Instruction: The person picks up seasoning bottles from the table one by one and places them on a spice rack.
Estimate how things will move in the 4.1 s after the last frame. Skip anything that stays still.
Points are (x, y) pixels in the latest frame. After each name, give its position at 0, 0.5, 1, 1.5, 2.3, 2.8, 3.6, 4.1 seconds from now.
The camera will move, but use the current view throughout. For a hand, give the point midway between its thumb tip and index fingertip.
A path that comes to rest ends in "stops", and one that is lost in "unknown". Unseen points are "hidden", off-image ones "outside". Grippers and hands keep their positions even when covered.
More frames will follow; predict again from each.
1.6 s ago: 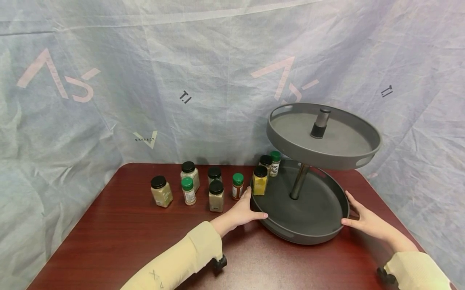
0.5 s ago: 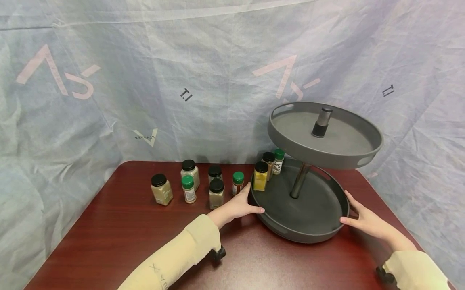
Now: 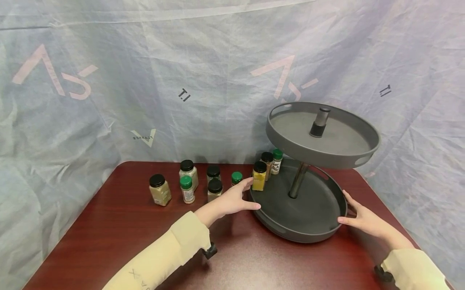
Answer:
left hand: (257, 191) (248, 179) (229, 175) (218, 179) (218, 186) (219, 190) stops

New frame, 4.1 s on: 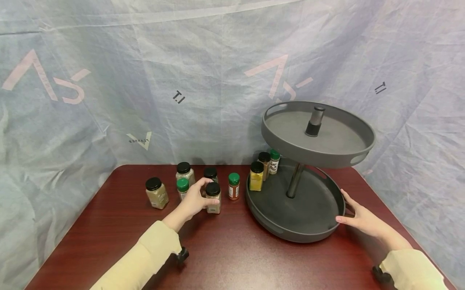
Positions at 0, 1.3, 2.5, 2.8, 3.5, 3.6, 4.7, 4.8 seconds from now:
square black-lidded jar of gray-beige seasoning: (213, 198) (221, 182) (246, 171) (252, 172) (259, 184) (259, 185) (258, 191) (258, 191)
left hand: (217, 192) (226, 174) (253, 164) (259, 166) (264, 175) (264, 176) (262, 183) (262, 183)

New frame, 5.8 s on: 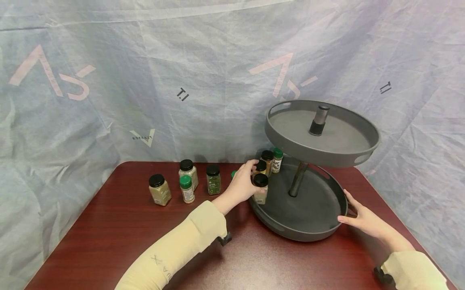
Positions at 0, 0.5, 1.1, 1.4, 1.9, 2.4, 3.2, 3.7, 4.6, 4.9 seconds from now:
small green-capped bottle of red spice: (234, 175) (234, 175) (234, 175) (237, 183) (237, 183) (238, 183) (238, 183) (240, 183) (250, 179) (253, 182)
left hand: (263, 175) (252, 167) (241, 172) (240, 176) (239, 174) (240, 175) (240, 175) (243, 174) (252, 168) (256, 170)

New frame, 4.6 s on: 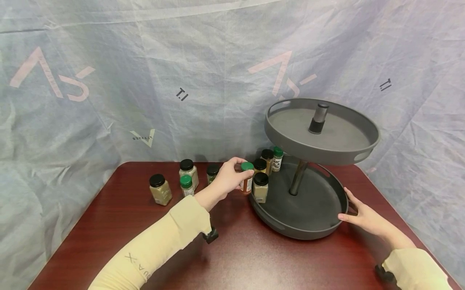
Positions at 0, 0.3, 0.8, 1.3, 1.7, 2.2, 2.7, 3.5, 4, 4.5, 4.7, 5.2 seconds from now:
small green-capped bottle of red spice: (246, 178) (250, 180) (258, 186) (266, 191) (268, 195) (269, 200) (267, 202) stops
left hand: (252, 168) (255, 169) (264, 175) (273, 182) (275, 186) (274, 193) (272, 195) (271, 195) (266, 195) (254, 190) (250, 189) unknown

